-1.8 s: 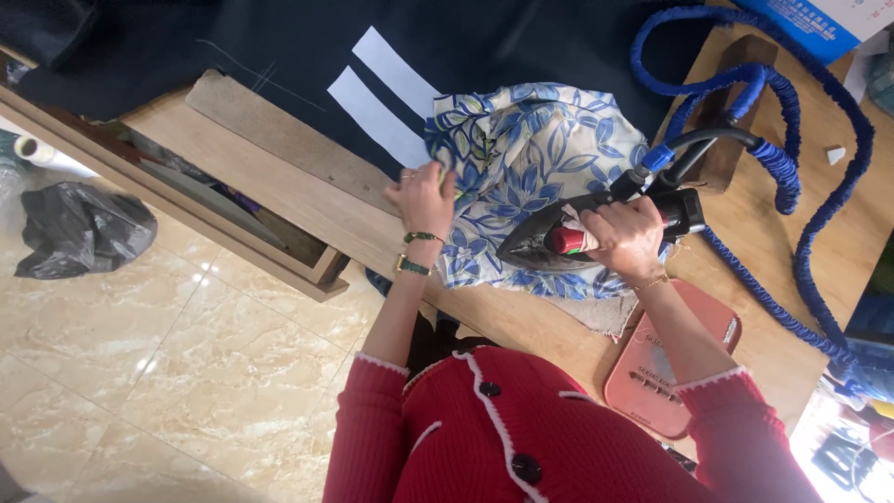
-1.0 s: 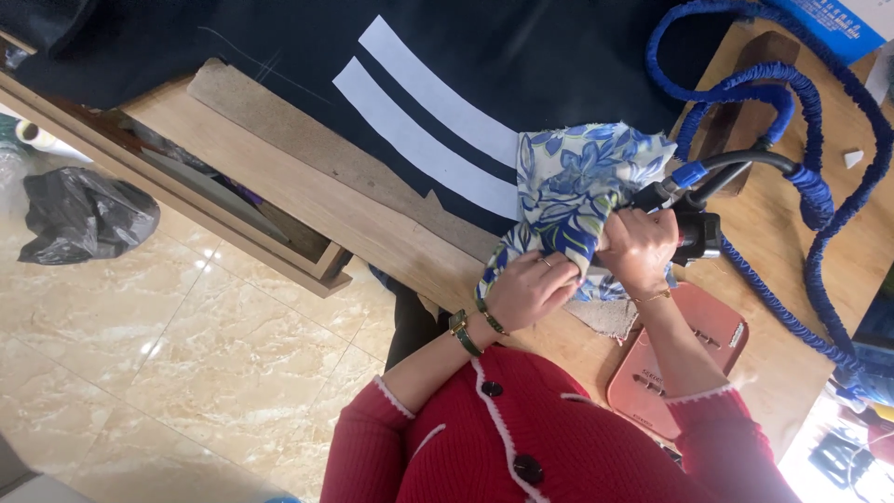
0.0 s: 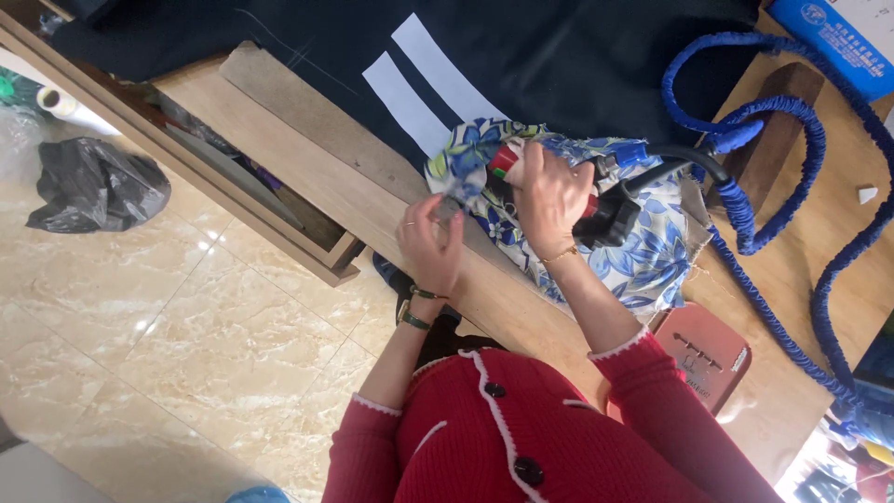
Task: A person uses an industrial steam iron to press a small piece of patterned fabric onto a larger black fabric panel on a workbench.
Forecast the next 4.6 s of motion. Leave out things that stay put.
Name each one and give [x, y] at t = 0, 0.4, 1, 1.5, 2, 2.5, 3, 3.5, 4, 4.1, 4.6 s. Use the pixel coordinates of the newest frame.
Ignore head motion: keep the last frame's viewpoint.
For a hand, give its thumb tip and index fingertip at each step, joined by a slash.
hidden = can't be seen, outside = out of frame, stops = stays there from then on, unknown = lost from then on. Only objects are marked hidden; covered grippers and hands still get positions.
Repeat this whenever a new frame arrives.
steam iron with blue hose: [556, 193] [511, 173] [498, 175] [599, 250] [621, 255] [616, 240] [611, 232] [620, 223] [639, 269] [666, 303] [736, 380]
wooden drawer: [210, 175] [210, 175] [210, 175] [210, 175] [210, 175] [171, 138] hidden hidden hidden hidden hidden
left hand: [461, 213]/[443, 199] [436, 209]/[422, 198] [430, 210]/[419, 200] [436, 213]/[425, 201] [428, 214]/[421, 202] [264, 217]/[292, 204] [276, 162]/[322, 164] [296, 153]/[342, 152] [291, 151]/[337, 138] [288, 155]/[333, 138] [285, 162]/[323, 140]
right hand: [538, 168]/[530, 158] [500, 142]/[494, 130] [479, 152]/[490, 125] [591, 225]/[604, 207] [627, 227]/[632, 215] [631, 214]/[636, 227] [629, 217]/[631, 216] [617, 211]/[621, 210] [615, 261]/[616, 256] [654, 296]/[645, 289] [754, 395]/[734, 396]

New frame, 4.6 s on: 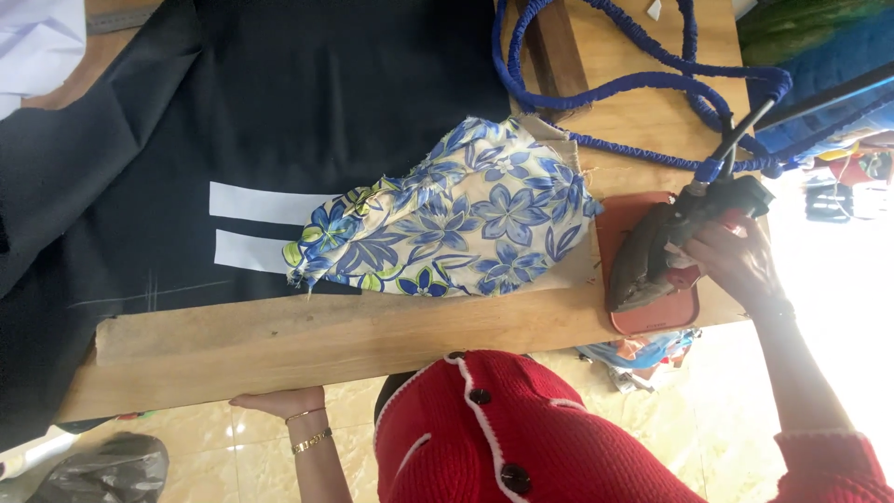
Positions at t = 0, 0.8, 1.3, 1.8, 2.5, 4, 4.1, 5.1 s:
blue floral fabric piece: [454, 219] [435, 231] hidden hidden hidden outside stops
black fabric panel with two white strips: [221, 142] [221, 142] [221, 142] [221, 142] [221, 142] [195, 160] [187, 163] [208, 145]
left hand: [226, 392]/[241, 339] [214, 391]/[241, 365] [161, 366]/[126, 395] [159, 362]/[120, 381] [290, 273]/[252, 246] [16, 308]/[8, 316] [7, 309]/[6, 317] [363, 257]/[328, 224]
right hand: [707, 233]/[695, 246] [424, 202]/[411, 174] [511, 126]/[512, 108] [553, 208]/[564, 182] [358, 300]/[353, 250] [493, 268]/[497, 260] [484, 271]/[488, 264] [500, 280]/[502, 268]

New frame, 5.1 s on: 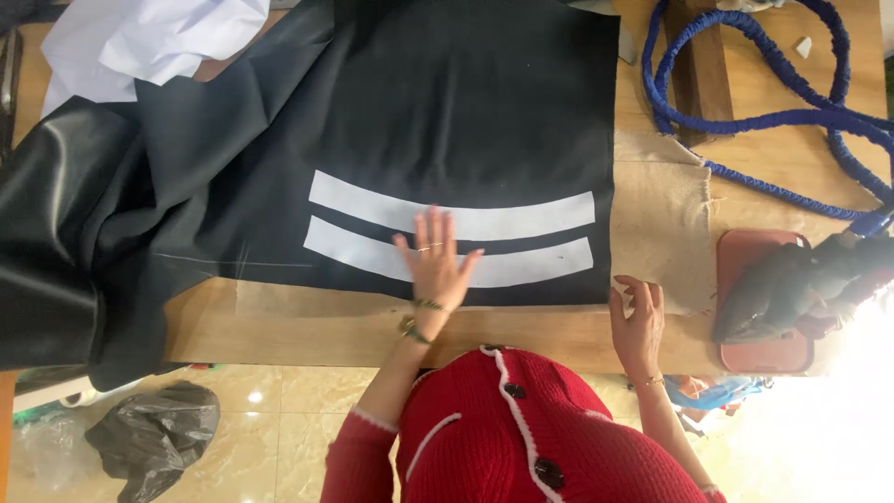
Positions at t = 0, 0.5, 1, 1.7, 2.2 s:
left hand: [481, 250]/[453, 213] [636, 334]/[635, 294] [599, 291]/[583, 250] [452, 294]/[422, 269] [99, 273]/[35, 267]
right hand: [615, 294]/[618, 281] [644, 334]/[652, 319] [705, 342]/[709, 332] [577, 292]/[573, 284] [398, 291]/[390, 282]

